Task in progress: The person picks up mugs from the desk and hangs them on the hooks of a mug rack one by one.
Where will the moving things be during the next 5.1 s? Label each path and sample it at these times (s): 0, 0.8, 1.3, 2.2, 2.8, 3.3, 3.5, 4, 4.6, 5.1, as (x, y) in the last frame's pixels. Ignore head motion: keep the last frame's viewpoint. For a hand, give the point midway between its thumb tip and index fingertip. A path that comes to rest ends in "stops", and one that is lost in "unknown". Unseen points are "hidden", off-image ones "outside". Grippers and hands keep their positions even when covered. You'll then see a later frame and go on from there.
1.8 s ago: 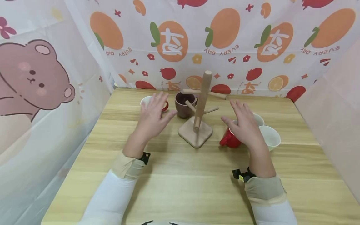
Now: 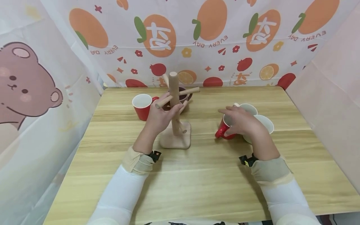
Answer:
red mug: (226, 129) (220, 134) (220, 131) (205, 135) (194, 142) (186, 140) (185, 140) (182, 139) stops
left hand: (173, 102) (172, 101) (161, 101) (169, 133) (177, 144) (174, 142) (171, 140) (167, 139) (164, 133) (172, 117)
right hand: (213, 123) (206, 132) (207, 130) (195, 130) (183, 135) (177, 133) (176, 131) (176, 130) stops

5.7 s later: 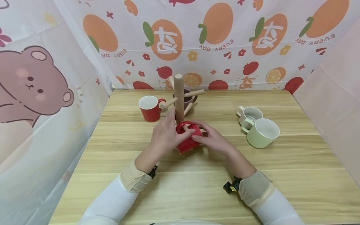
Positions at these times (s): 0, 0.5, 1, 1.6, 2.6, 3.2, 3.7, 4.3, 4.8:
wooden mug rack: (179, 113) (179, 113) (179, 113) (179, 114) (190, 115) (194, 119) stops
red mug: (188, 139) (189, 138) (189, 138) (189, 138) (186, 142) (185, 145) (180, 142) stops
right hand: (182, 129) (185, 124) (184, 97) (160, 92) (173, 93) (180, 99) (203, 107) (241, 124) (241, 131)

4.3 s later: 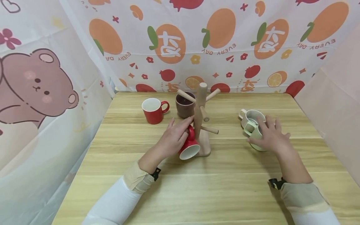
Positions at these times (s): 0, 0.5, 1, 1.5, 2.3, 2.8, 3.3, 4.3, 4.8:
pale green ribbed mug: (261, 137) (259, 138) (246, 139) (233, 146) (227, 150) (226, 144) (217, 144) (210, 145) (208, 145)
left hand: (182, 123) (182, 124) (179, 124) (198, 144) (214, 158) (187, 124) (187, 126) (189, 127) (190, 129)
right hand: (243, 127) (244, 133) (236, 137) (227, 144) (224, 133) (220, 125) (208, 125) (197, 126) (196, 126)

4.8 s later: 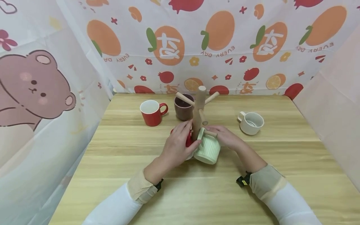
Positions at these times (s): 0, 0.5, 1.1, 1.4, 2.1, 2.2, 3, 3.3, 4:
wooden mug rack: (197, 122) (197, 122) (197, 122) (196, 123) (197, 124) (198, 124) (198, 129) stops
pale green ribbed mug: (207, 148) (208, 150) (208, 150) (208, 150) (208, 150) (208, 150) (204, 158) (201, 162) (197, 163)
left hand: (188, 131) (188, 132) (188, 132) (188, 132) (188, 134) (189, 134) (196, 138) (198, 137) (194, 137)
right hand: (195, 129) (201, 107) (188, 99) (185, 106) (184, 111) (184, 110) (181, 110) (180, 109) (182, 107)

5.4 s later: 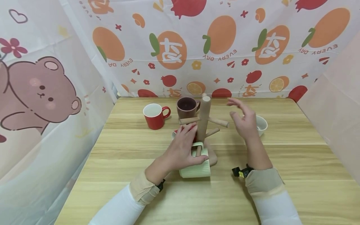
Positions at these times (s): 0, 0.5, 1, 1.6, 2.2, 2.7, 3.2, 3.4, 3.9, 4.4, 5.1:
wooden mug rack: (201, 132) (201, 132) (201, 132) (200, 132) (196, 133) (193, 133) stops
pale green ribbed mug: (195, 164) (195, 164) (195, 164) (193, 164) (185, 160) (180, 159) (179, 160) (175, 159) stops
cream ribbed mug: (259, 126) (259, 126) (251, 127) (250, 127) (250, 129) (250, 129) (246, 126) (245, 124) (246, 135) (232, 159) (212, 156)
left hand: (196, 142) (195, 141) (195, 141) (191, 138) (183, 132) (179, 131) (178, 132) (174, 130) (180, 149) (201, 157) (204, 154)
right hand: (221, 105) (234, 110) (233, 120) (235, 120) (235, 123) (235, 125) (232, 122) (231, 120) (235, 133) (218, 159) (197, 150)

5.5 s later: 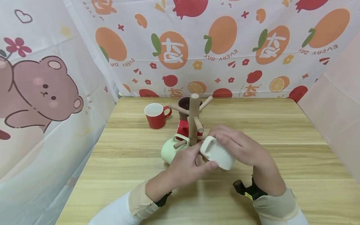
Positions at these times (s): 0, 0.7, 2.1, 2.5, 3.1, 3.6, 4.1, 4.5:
cream ribbed mug: (218, 153) (233, 141) (215, 147) (211, 148) (209, 150) stops
left hand: (205, 152) (183, 125) (188, 130) stops
right hand: (204, 140) (218, 128) (199, 132) (195, 129) (193, 129) (194, 128) (195, 126) (196, 116)

